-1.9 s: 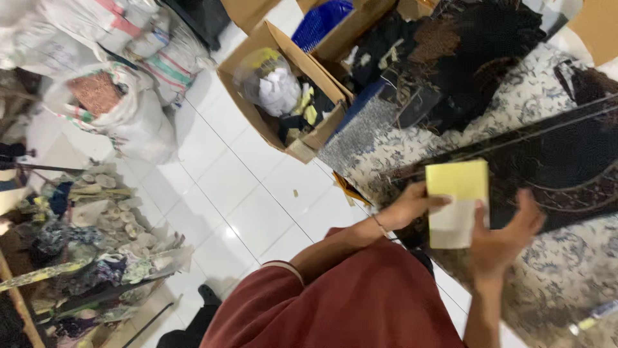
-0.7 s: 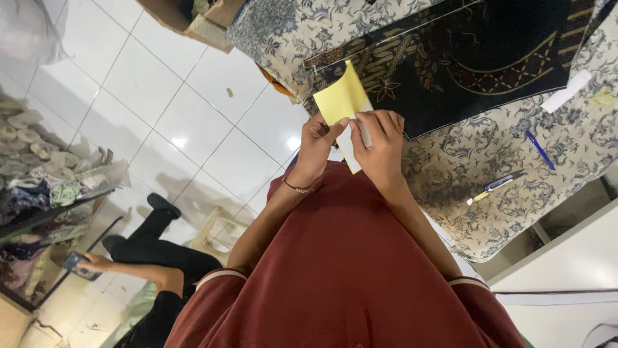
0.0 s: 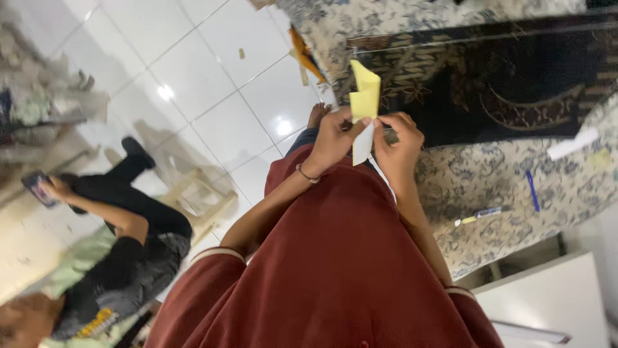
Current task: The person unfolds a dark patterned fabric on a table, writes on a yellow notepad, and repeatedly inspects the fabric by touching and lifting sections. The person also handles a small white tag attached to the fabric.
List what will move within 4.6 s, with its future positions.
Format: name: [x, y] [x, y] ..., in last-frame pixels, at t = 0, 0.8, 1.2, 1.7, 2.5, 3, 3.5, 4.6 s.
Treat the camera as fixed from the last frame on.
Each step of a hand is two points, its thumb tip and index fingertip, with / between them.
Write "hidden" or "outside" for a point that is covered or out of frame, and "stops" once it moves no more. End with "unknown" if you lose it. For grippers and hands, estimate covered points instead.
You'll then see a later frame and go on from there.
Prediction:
yellow and white label sheet: [364, 111] [360, 109] [342, 94] [290, 88] [297, 90] [297, 87] [334, 93] [347, 99]
dark patterned batik fabric: [478, 82] [478, 82] [478, 82] [478, 82] [478, 80] [483, 82] [462, 73] [462, 73]
small white label: hidden [371, 117] [427, 107] [434, 103] [445, 98] hidden hidden hidden
left hand: [368, 120]/[371, 115] [363, 119]/[368, 108] [332, 98]/[333, 92] [287, 91]/[286, 86] [292, 92]/[293, 85] [295, 90]/[295, 82] [325, 94]/[328, 89] [344, 111]/[347, 111]
right hand: [376, 121]/[379, 118] [373, 116]/[374, 115] [426, 107]/[426, 109] [435, 96]/[438, 98] [378, 116]/[381, 109] [438, 109]/[438, 108] [445, 96]/[447, 96] [354, 111]/[355, 106]

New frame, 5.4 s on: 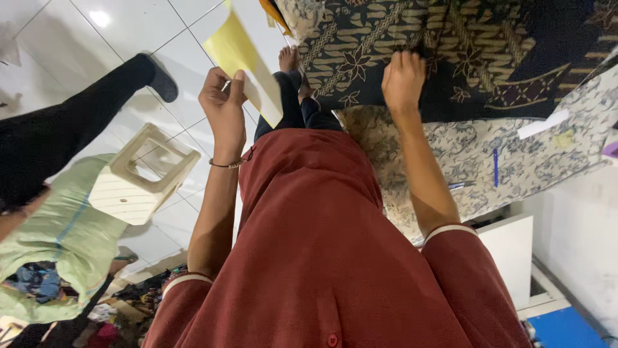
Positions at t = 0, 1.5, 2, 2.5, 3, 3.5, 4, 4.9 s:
yellow and white label sheet: [244, 66] [251, 75] [299, 75] [295, 89] [297, 89] [265, 76] [233, 76] [238, 87]
dark patterned batik fabric: [449, 56] [450, 55] [427, 56] [427, 56] [427, 56] [427, 56] [427, 56] [435, 45]
small white label: hidden hidden hidden hidden [306, 98] [346, 73] [380, 51] hidden
left hand: [240, 74]/[240, 82] [249, 78]/[248, 86] [292, 92]/[296, 84] [296, 96]/[298, 94] [296, 99]/[298, 96] [254, 88]/[254, 93] [228, 83]/[225, 89] [236, 87]/[235, 91]
right hand: [391, 61]/[397, 57] [517, 69]/[515, 66] [297, 101]/[303, 87] [302, 100]/[307, 95] [307, 99]/[308, 99] [392, 46]/[395, 49] [320, 91]/[329, 74] [474, 62]/[474, 61]

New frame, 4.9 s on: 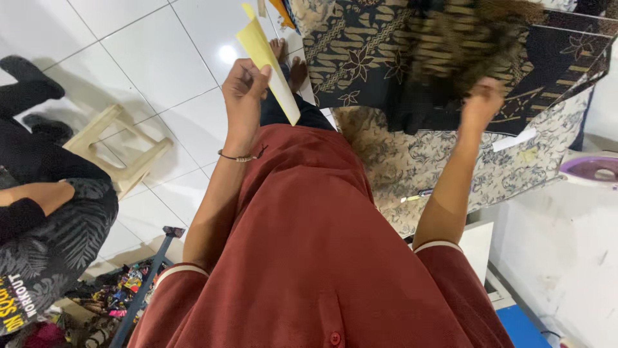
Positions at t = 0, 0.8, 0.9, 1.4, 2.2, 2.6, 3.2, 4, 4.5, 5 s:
yellow and white label sheet: [268, 68] [320, 68] [320, 68] [318, 58] [279, 59] [283, 53] [283, 57] [280, 60] [326, 72] [330, 69]
dark patterned batik fabric: [454, 60] [459, 72] [459, 72] [459, 72] [459, 72] [459, 72] [459, 72] [458, 65] [497, 78] [497, 78]
small white label: hidden [333, 94] [334, 94] [339, 92] [390, 77] [391, 79] [394, 78] hidden hidden hidden
left hand: [267, 68]/[265, 72] [325, 92]/[326, 93] [326, 94]/[329, 91] [319, 91]/[315, 97] [278, 71]/[276, 80] [280, 72]/[276, 80] [279, 72]/[277, 80] [282, 73]/[283, 74] [322, 87]/[326, 89] [334, 93]/[337, 90]
right hand: [484, 82]/[484, 80] [330, 99]/[337, 88] [333, 98]/[339, 90] [346, 94]/[345, 91] [393, 81]/[402, 74] [385, 87]/[389, 78] [352, 89]/[368, 71] [472, 93]/[475, 89] [351, 102]/[358, 92] [340, 100]/[346, 92]

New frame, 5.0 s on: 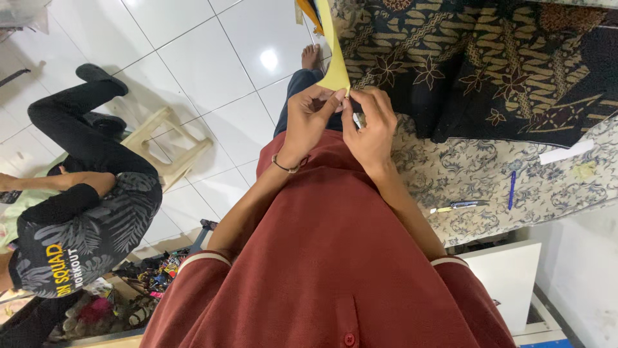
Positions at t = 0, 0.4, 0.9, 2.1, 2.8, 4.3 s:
yellow and white label sheet: [337, 70] [339, 67] [311, 69] [297, 65] [349, 82] [346, 102]
dark patterned batik fabric: [478, 70] [478, 70] [478, 70] [490, 70] [486, 73] [486, 73]
small white label: hidden [350, 93] [436, 67] hidden hidden hidden
left hand: [342, 93]/[345, 91] [343, 94]/[344, 92] [301, 77]/[301, 68] [295, 77]/[283, 60] [324, 93]/[314, 71] [343, 109]/[348, 93]
right hand: [346, 100]/[351, 92] [357, 95]/[358, 92] [431, 72]/[433, 73] [536, 101]/[540, 98] [380, 103]/[374, 84] [348, 99]/[355, 90]

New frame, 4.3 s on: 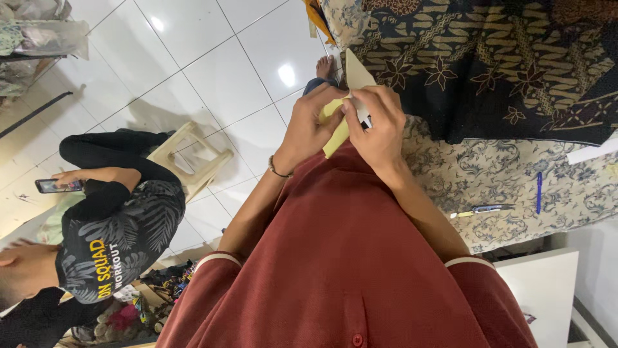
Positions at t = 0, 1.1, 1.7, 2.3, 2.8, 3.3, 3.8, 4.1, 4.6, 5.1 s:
yellow and white label sheet: [346, 104] [327, 87] [315, 74] [300, 71] [362, 86] [350, 108] [347, 111] [347, 111] [336, 104] [327, 96]
small white label: [350, 95] hidden [434, 67] hidden hidden hidden hidden hidden hidden hidden
small white label: hidden hidden hidden hidden hidden hidden hidden [354, 102] [439, 62] [424, 69]
left hand: [344, 111]/[348, 95] [315, 105]/[315, 91] [300, 88]/[299, 80] [283, 84]/[282, 83] [343, 95]/[344, 92] [346, 104]/[347, 93] [347, 107]/[348, 94] [349, 106]/[351, 95] [325, 100]/[326, 92] [310, 95]/[310, 87]
right hand: [347, 101]/[354, 91] [438, 68]/[440, 72] [367, 94]/[375, 77] [493, 88]/[495, 83] [394, 106]/[401, 99] [353, 104]/[358, 97] [357, 103]/[360, 96] [359, 103]/[360, 95] [441, 65]/[446, 66] [396, 99]/[403, 91]

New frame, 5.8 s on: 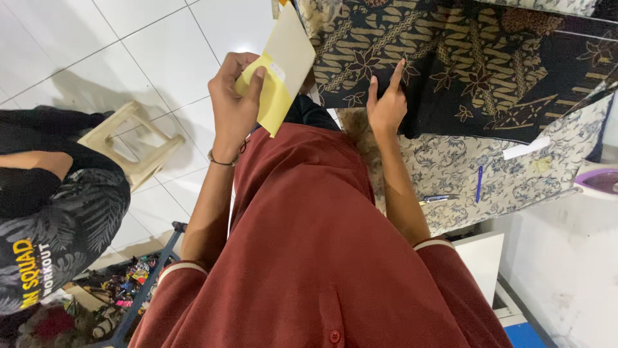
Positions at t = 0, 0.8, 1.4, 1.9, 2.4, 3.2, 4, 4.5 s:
yellow and white label sheet: [280, 70] [272, 66] [269, 65] [274, 64] [270, 64] [334, 81] [323, 99] [294, 75]
dark patterned batik fabric: [462, 70] [462, 70] [444, 72] [445, 74] [451, 73] [461, 70] stops
left hand: [261, 69]/[259, 64] [249, 62]/[246, 57] [246, 62]/[244, 57] [250, 63]/[248, 58] [247, 62]/[246, 59] [320, 86]/[318, 79] [326, 96]/[327, 86] [281, 75]/[280, 69]
right hand: [375, 79]/[408, 60] [345, 83]/[347, 75] [342, 81]/[345, 68] [338, 81]/[339, 69] [396, 85]/[397, 83] [334, 102]/[343, 89] [333, 98]/[339, 90] [426, 59]/[427, 61]

